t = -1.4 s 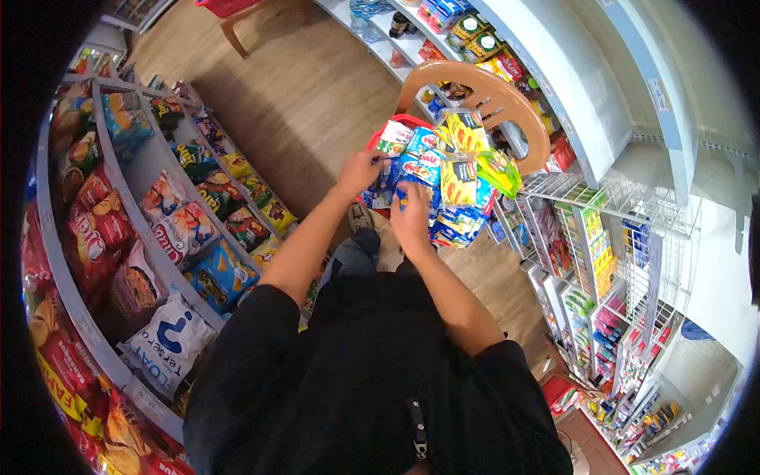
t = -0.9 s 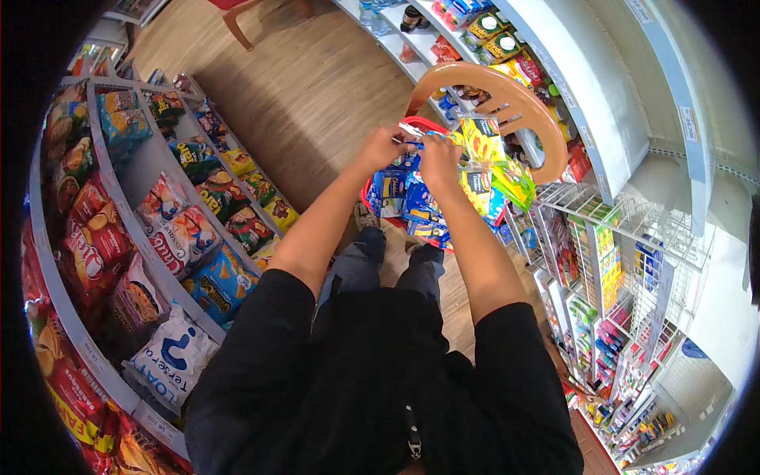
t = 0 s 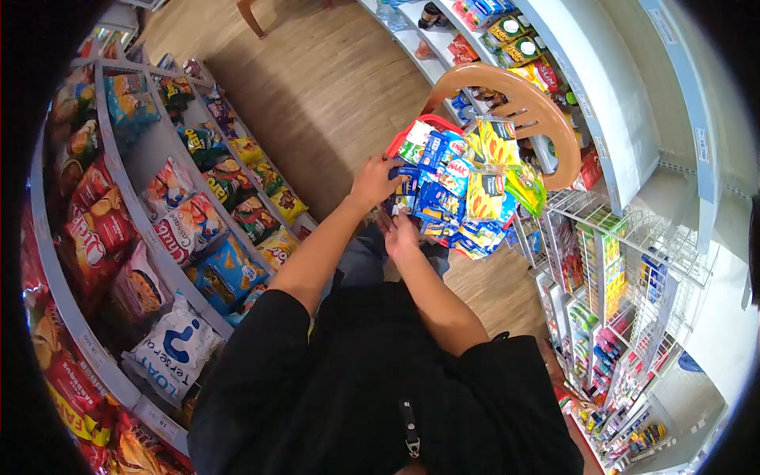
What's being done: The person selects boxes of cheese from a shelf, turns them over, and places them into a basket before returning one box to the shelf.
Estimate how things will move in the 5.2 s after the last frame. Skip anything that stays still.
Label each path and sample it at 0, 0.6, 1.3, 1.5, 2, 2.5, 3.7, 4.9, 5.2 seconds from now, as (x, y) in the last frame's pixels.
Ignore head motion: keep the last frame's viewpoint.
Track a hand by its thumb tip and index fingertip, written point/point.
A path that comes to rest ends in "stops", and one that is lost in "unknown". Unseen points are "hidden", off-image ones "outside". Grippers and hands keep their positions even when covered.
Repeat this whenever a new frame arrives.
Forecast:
blue Kraft Cheddar cheese box: (404, 192) (391, 201) (594, 304) (641, 335) (694, 318) (668, 281) hidden hidden hidden
blue Kraft Cheddar cheese box: hidden hidden hidden hidden hidden hidden (495, 272) (391, 189) (395, 199)
left hand: (405, 177)/(399, 161) (362, 188)/(365, 172) (587, 303)/(598, 267) (639, 338)/(658, 309) (702, 307)/(705, 309) (679, 268)/(679, 266) (519, 220)/(513, 200) (375, 169)/(373, 161) (367, 177)/(373, 175)
right hand: (400, 205)/(395, 203) (415, 217)/(416, 204) (611, 323)/(615, 301) (645, 351)/(660, 330) (686, 328)/(694, 325) (663, 300)/(672, 288) (640, 352)/(645, 335) (394, 205)/(392, 200) (408, 214)/(408, 206)

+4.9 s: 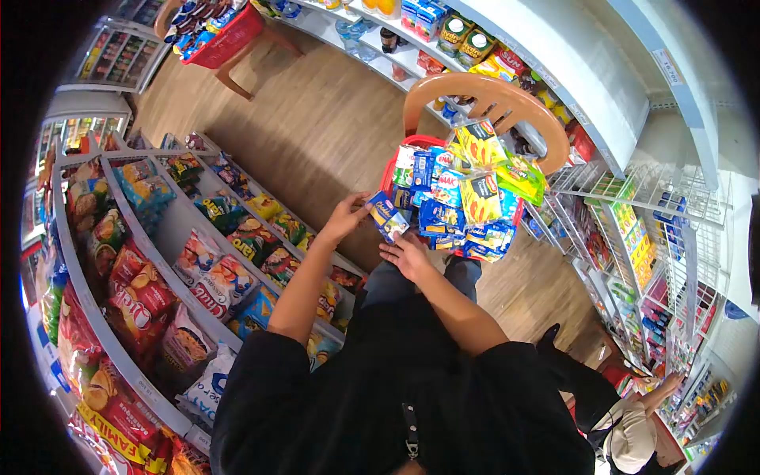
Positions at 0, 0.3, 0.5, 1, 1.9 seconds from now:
blue Kraft Cheddar cheese box: (387, 217) (386, 227) (398, 233) (544, 262) (736, 294)
left hand: (370, 202)/(368, 195) (359, 213)/(366, 209) (370, 214)/(377, 213) (497, 231)/(507, 216) (728, 264)/(738, 249)
right hand: (396, 230)/(395, 226) (405, 236)/(405, 228) (424, 237)/(424, 227) (567, 261)/(564, 231) (725, 285)/(736, 277)

